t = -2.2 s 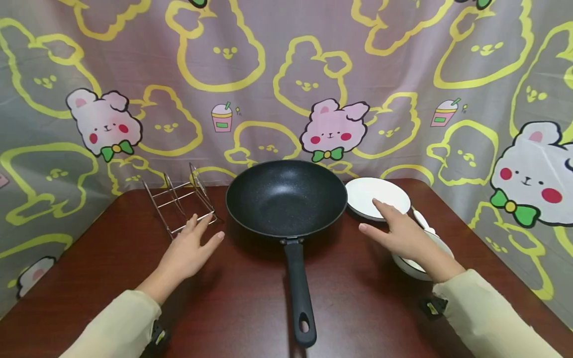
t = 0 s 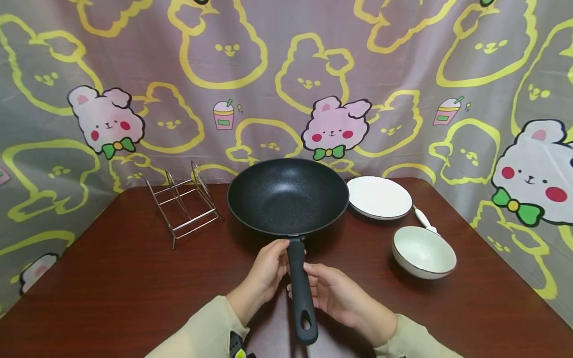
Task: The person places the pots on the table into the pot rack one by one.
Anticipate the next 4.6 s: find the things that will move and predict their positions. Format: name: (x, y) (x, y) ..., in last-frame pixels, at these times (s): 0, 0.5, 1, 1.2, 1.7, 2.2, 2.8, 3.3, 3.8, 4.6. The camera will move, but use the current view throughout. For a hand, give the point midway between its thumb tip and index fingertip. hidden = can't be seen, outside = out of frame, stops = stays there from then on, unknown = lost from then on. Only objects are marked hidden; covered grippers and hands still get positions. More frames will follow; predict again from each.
black wok with long handle: (288, 204) (287, 203) (288, 203) (289, 203) (283, 195) (279, 178) (278, 164) (270, 155) (262, 148) (235, 125)
left hand: (294, 244) (298, 244) (300, 245) (300, 246) (297, 239) (295, 228) (292, 219) (286, 217) (279, 220) (272, 220)
right hand: (296, 271) (292, 270) (293, 270) (295, 271) (293, 266) (293, 257) (289, 256) (286, 254) (279, 259) (259, 255)

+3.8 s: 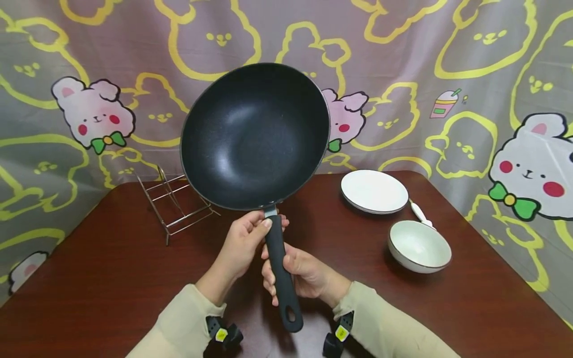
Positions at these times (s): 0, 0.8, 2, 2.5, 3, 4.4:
black wok with long handle: (256, 143) (229, 119) (165, 108) (147, 117) (138, 126) (141, 150)
left hand: (275, 217) (268, 217) (221, 215) (211, 220) (206, 219) (202, 220)
right hand: (274, 257) (254, 253) (216, 252) (209, 254) (206, 257) (204, 251)

